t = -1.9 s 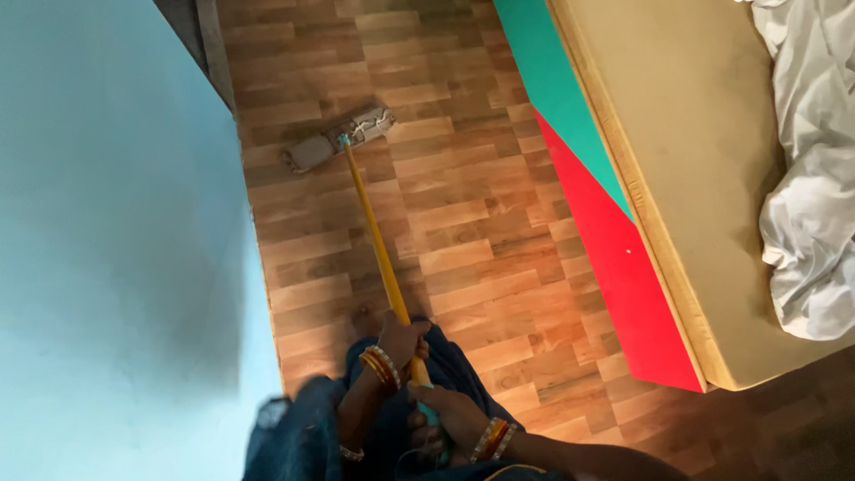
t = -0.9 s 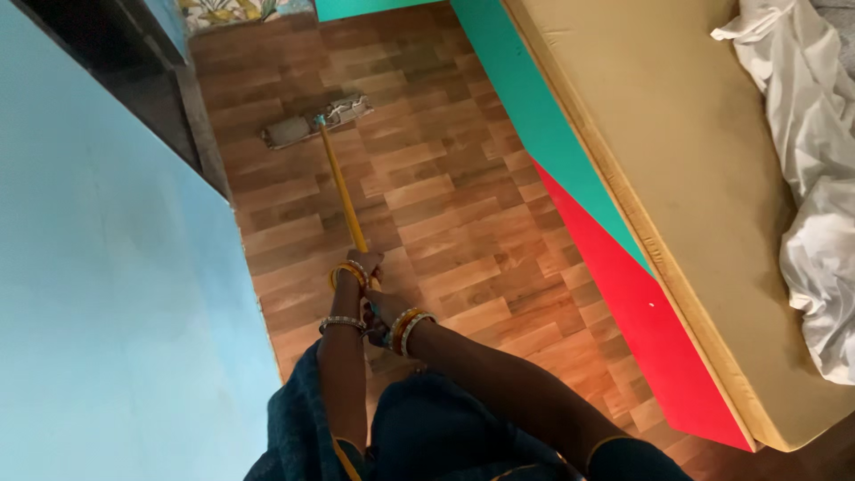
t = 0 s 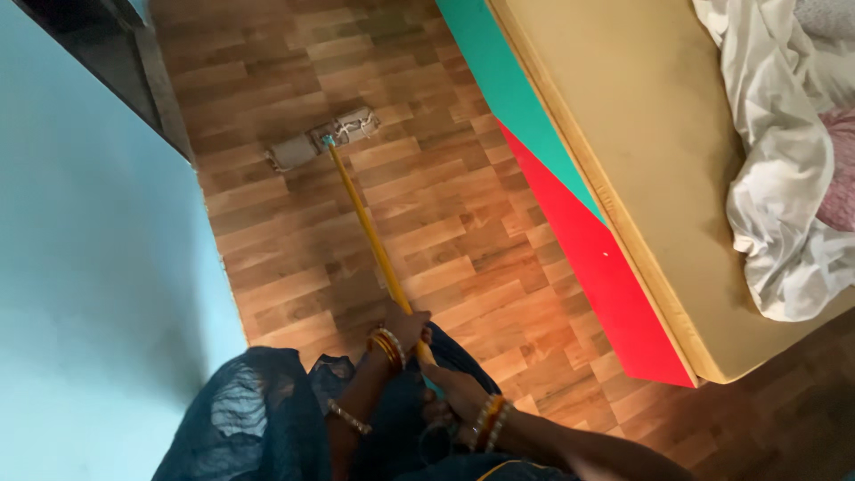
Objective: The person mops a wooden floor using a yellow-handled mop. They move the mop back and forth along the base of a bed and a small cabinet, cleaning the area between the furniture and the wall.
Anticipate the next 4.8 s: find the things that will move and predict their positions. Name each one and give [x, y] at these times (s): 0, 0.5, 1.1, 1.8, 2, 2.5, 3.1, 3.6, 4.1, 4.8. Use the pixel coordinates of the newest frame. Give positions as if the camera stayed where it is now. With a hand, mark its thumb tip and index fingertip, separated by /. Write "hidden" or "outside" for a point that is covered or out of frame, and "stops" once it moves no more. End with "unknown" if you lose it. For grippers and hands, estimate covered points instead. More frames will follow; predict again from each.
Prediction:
yellow-handled flat mop: [370, 228] [407, 260] [371, 141] [391, 175] [422, 215] [469, 265] [418, 155] [410, 132] [472, 204] [499, 210]
left hand: [428, 313]/[412, 310] [463, 349]/[434, 341] [410, 207]/[407, 217] [432, 258]/[399, 240] [477, 300]/[433, 281] [535, 346]/[486, 326] [460, 223]/[438, 214] [449, 206]/[420, 190] [525, 284]/[482, 266] [564, 289]/[523, 276]
right hand: [425, 366]/[420, 379] [466, 399]/[468, 419] [408, 226]/[403, 245] [440, 283]/[436, 299] [493, 339]/[487, 355] [555, 398]/[544, 417] [475, 246]/[472, 257] [460, 220]/[455, 234] [559, 313]/[558, 333] [596, 331]/[575, 318]

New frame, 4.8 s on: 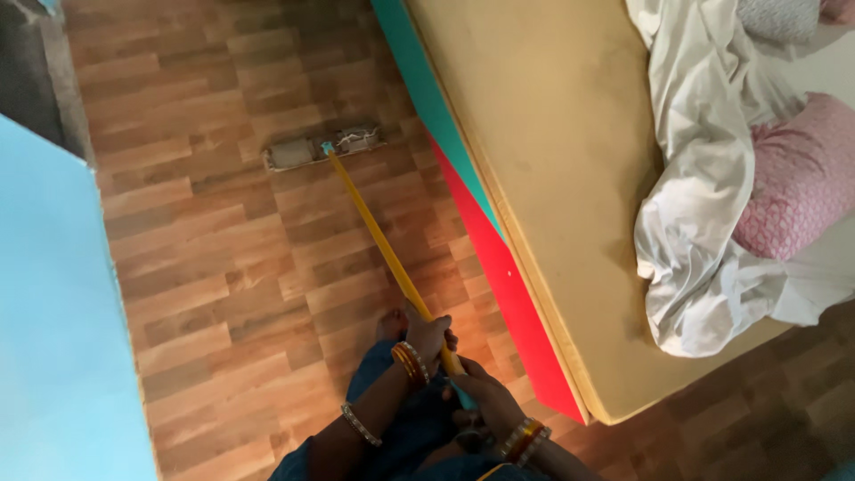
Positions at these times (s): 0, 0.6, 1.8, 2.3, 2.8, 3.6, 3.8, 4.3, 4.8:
yellow-handled flat mop: [375, 232] [336, 139] [453, 251] [414, 151] [399, 100] [482, 204] [491, 220] [459, 163] [422, 86]
left hand: [450, 319]/[414, 301] [392, 206]/[386, 211] [538, 339]/[511, 329] [482, 224]/[479, 231] [454, 172]/[452, 179] [546, 289]/[526, 286] [554, 303]/[507, 282] [514, 235]/[502, 239] [456, 131]/[459, 140]
right hand: [458, 376]/[446, 356] [380, 230]/[382, 248] [570, 389]/[565, 420] [498, 252]/[489, 262] [466, 183]/[463, 198] [579, 331]/[577, 356] [584, 350]/[583, 373] [528, 272]/[524, 282] [464, 144]/[461, 161]

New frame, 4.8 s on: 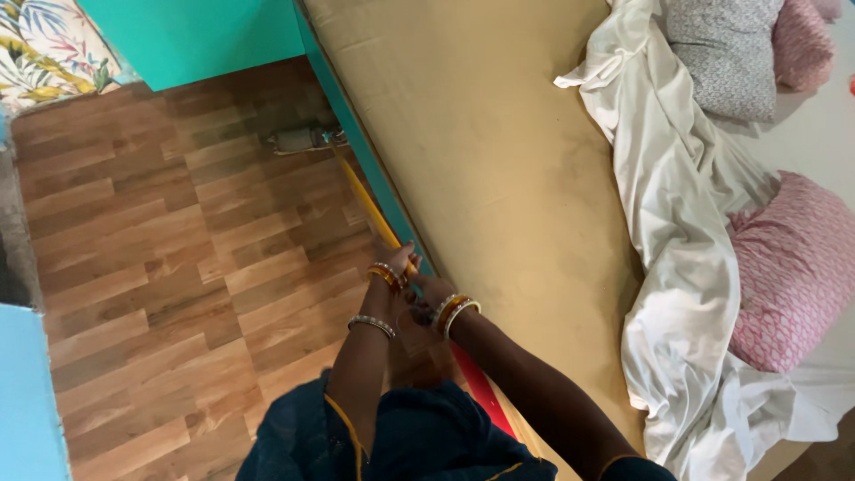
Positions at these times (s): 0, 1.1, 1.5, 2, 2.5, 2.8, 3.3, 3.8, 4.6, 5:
yellow-handled flat mop: [366, 199] [444, 338] [418, 285] [360, 183] [389, 217] [426, 269] [442, 290] [370, 191] [346, 145] [388, 203]
left hand: [413, 235]/[418, 244] [514, 419]/[466, 391] [482, 359]/[445, 339] [409, 241]/[384, 228] [437, 293]/[413, 268] [488, 345]/[453, 320] [516, 367]/[500, 338] [431, 258]/[425, 245] [397, 217]/[379, 198] [453, 280]/[425, 259]
right hand: [414, 267]/[412, 287] outside [501, 422]/[490, 406] [406, 269]/[413, 281] [444, 316]/[443, 336] [509, 393]/[503, 405] [532, 427]/[535, 431] [433, 296]/[436, 305] [394, 235]/[398, 248] [457, 327]/[467, 329]

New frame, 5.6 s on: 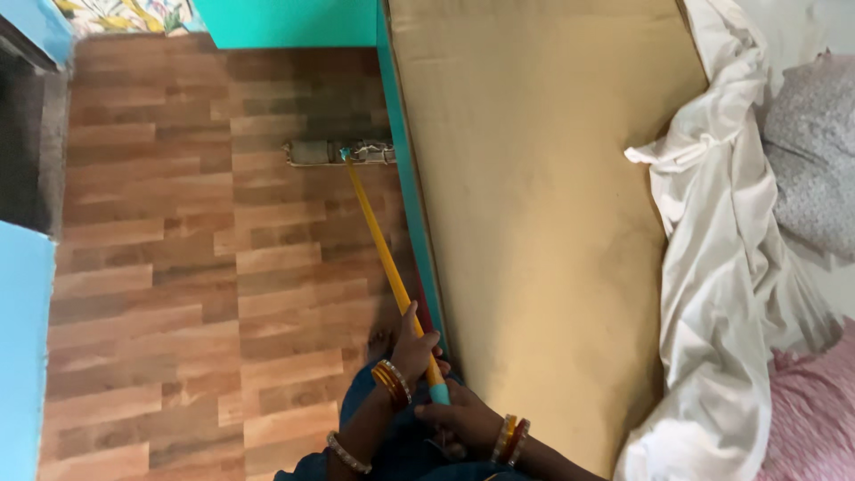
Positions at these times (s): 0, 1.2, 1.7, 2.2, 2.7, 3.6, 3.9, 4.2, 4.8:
yellow-handled flat mop: [378, 238] [351, 164] [374, 263] [347, 225] [315, 124] [307, 256] [303, 260] [282, 209] [255, 112]
left hand: [435, 335]/[412, 305] [387, 250]/[364, 224] [417, 356]/[388, 329] [391, 316]/[364, 293] [356, 202]/[343, 194] [348, 357]/[341, 352] [345, 358]/[334, 355] [327, 302]/[319, 304] [300, 182]/[297, 191]
right hand: [423, 410]/[432, 402] [374, 276]/[370, 289] [409, 420]/[409, 429] [378, 359]/[385, 374] [331, 205]/[330, 231] [305, 435]/[317, 425] [303, 436]/[317, 433] [279, 348]/[294, 361] [261, 194]/[258, 223]

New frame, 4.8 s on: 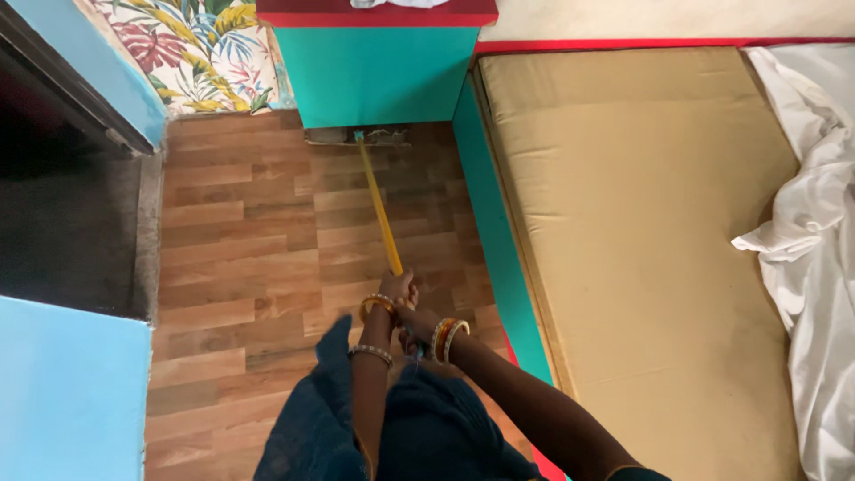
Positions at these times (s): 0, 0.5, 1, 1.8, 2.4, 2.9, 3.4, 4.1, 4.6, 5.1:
yellow-handled flat mop: [378, 204] [383, 270] [396, 379] [319, 209] [312, 250] [290, 374] [268, 326] [224, 193] [217, 258] [210, 329]
left hand: [411, 268]/[407, 276] [420, 347]/[417, 361] outside [358, 272]/[359, 290] [353, 327]/[349, 346] [338, 471]/[335, 479] [321, 415]/[321, 430] [281, 254]/[281, 267] [279, 343]/[277, 359] [278, 421]/[275, 427]
right hand: [400, 299]/[395, 328] [405, 407]/[405, 430] outside [316, 309]/[332, 336] [303, 380]/[306, 406] outside outside [195, 292]/[215, 311] [172, 430]/[196, 432] outside

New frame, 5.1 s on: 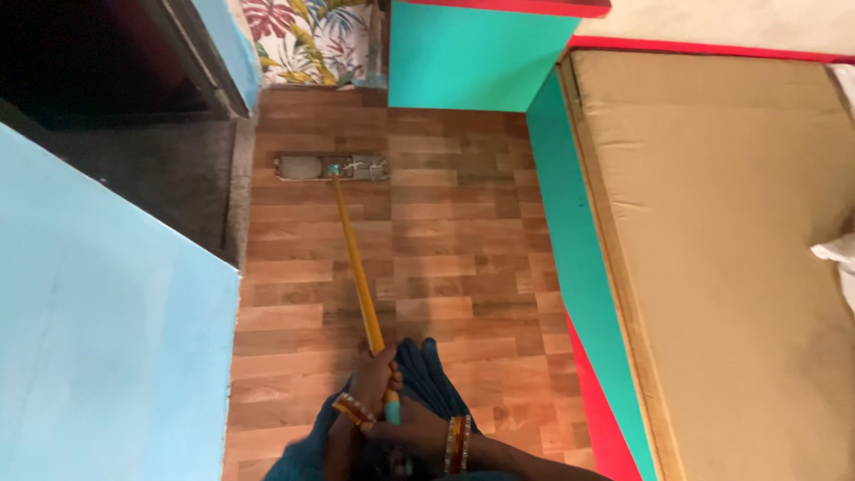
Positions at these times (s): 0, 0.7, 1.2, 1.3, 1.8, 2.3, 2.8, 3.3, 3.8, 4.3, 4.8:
yellow-handled flat mop: [354, 255] [306, 155] [293, 148] [292, 153] [312, 223] [300, 220] [280, 147] [284, 174] [284, 247] [281, 225] [259, 148]
left hand: [394, 347]/[389, 353] [347, 223]/[345, 243] [335, 217]/[333, 230] [337, 231]/[335, 244] [352, 306]/[351, 317] [347, 321]/[352, 308] [308, 217]/[312, 218] [309, 258]/[321, 262] [314, 351]/[327, 355] [307, 325]/[326, 335] [272, 215]/[289, 228]
right hand: [366, 429]/[372, 421] [295, 253]/[304, 263] [283, 243]/[294, 257] [288, 259]/[296, 269] [331, 374]/[345, 353] [334, 345]/[332, 333] [312, 233]/[308, 228] [307, 272]/[302, 265] [308, 363]/[304, 354] [317, 343]/[318, 334] [273, 222]/[278, 225]

